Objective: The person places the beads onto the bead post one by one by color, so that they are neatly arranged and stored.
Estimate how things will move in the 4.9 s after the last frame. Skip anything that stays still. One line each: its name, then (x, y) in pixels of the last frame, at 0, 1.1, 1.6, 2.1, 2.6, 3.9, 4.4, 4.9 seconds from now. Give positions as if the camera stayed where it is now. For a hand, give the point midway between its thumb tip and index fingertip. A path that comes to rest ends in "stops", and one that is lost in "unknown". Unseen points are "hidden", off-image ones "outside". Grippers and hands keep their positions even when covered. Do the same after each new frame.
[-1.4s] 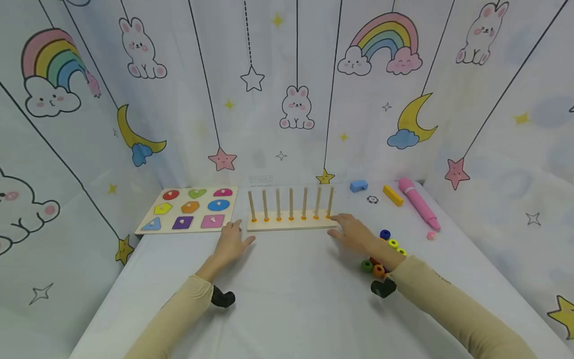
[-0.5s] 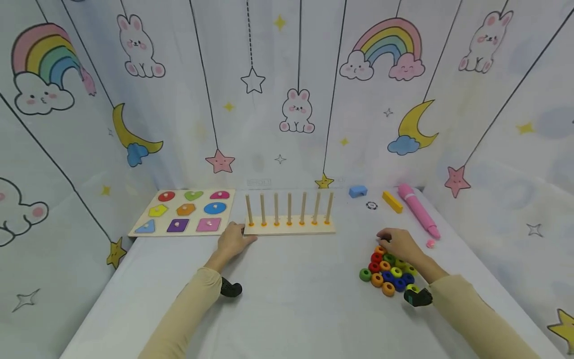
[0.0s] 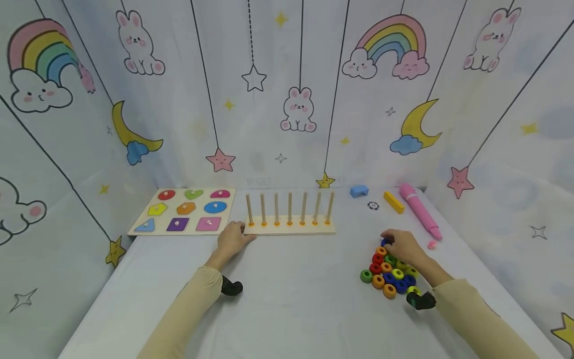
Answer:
blue bead: (385, 242) (282, 192) (243, 190) (245, 219) stops
right hand: (386, 241) (286, 189) (247, 187) (245, 188) (285, 204) (419, 270) (414, 275) (409, 276)

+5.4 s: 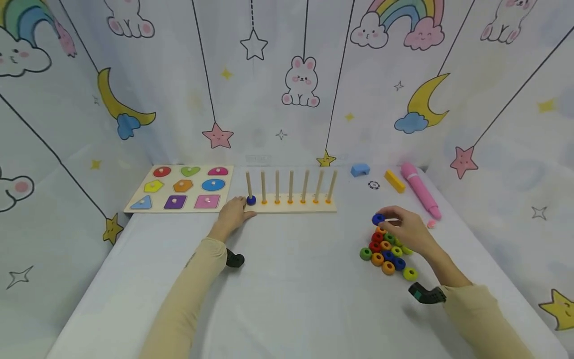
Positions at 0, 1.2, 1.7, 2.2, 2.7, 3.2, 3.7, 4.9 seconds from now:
blue bead: (378, 218) (246, 171) (250, 196) stops
blue bead: (399, 263) (399, 263) (399, 263) (399, 263) (399, 263) (399, 263) (399, 262) (277, 183)
right hand: (380, 220) (245, 170) (249, 169) (298, 184) (368, 212) (401, 250) (401, 263) (277, 181)

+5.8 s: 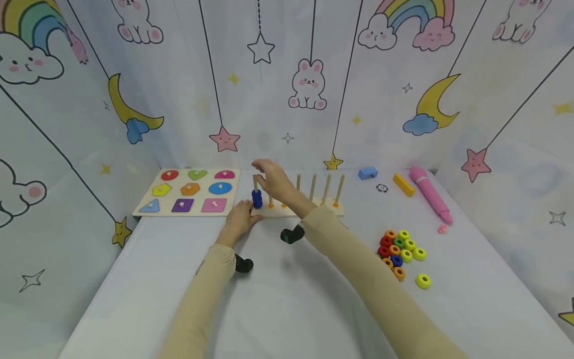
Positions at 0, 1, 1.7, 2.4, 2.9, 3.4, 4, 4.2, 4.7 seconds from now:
blue bead: (396, 261) (396, 261) (396, 261) (396, 258) (375, 235) (298, 190) (257, 173) (254, 174) (257, 189)
right hand: (254, 171) (355, 227) (399, 255) (398, 258) (377, 233) (300, 190) (255, 171) (252, 171) (279, 176)

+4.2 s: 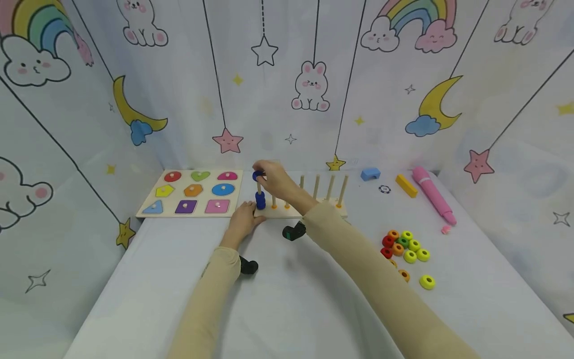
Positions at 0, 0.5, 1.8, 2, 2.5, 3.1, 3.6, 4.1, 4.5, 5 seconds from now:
blue bead: (257, 176) (260, 190) stops
orange bead: (393, 235) (393, 235) (393, 235) (393, 234) (389, 229) (353, 205) (296, 181) (273, 174) (275, 204) (275, 204)
right hand: (255, 172) (282, 177) (397, 228) (398, 231) (391, 226) (354, 203) (297, 179) (271, 172) (278, 171) (330, 197)

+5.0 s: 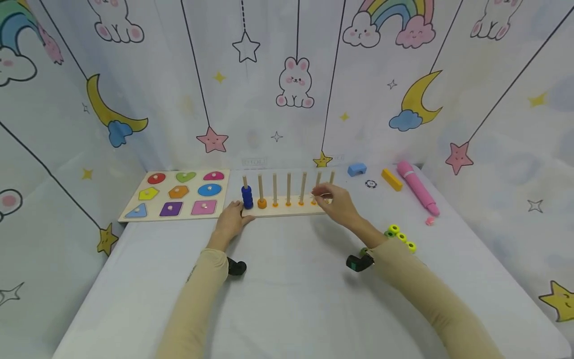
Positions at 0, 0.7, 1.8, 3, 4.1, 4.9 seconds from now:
orange bead: (384, 242) (384, 242) (379, 231) (265, 174) (261, 199) (261, 199)
right hand: (316, 194) (396, 229) (382, 230) (264, 172) (295, 182) (376, 225)

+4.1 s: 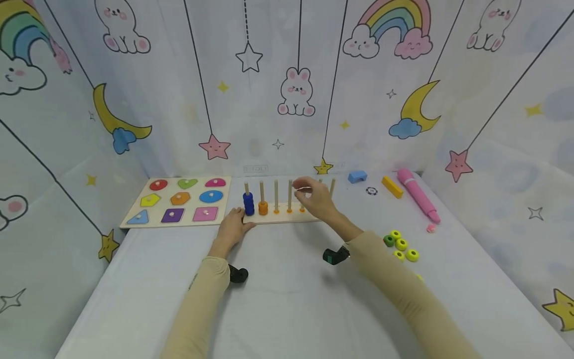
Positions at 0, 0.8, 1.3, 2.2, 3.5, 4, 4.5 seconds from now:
orange bead: (379, 266) (379, 266) (379, 266) (374, 249) (264, 179) (262, 198) (262, 198)
right hand: (296, 188) (377, 231) (387, 255) (374, 248) (265, 176) (262, 174) (287, 190)

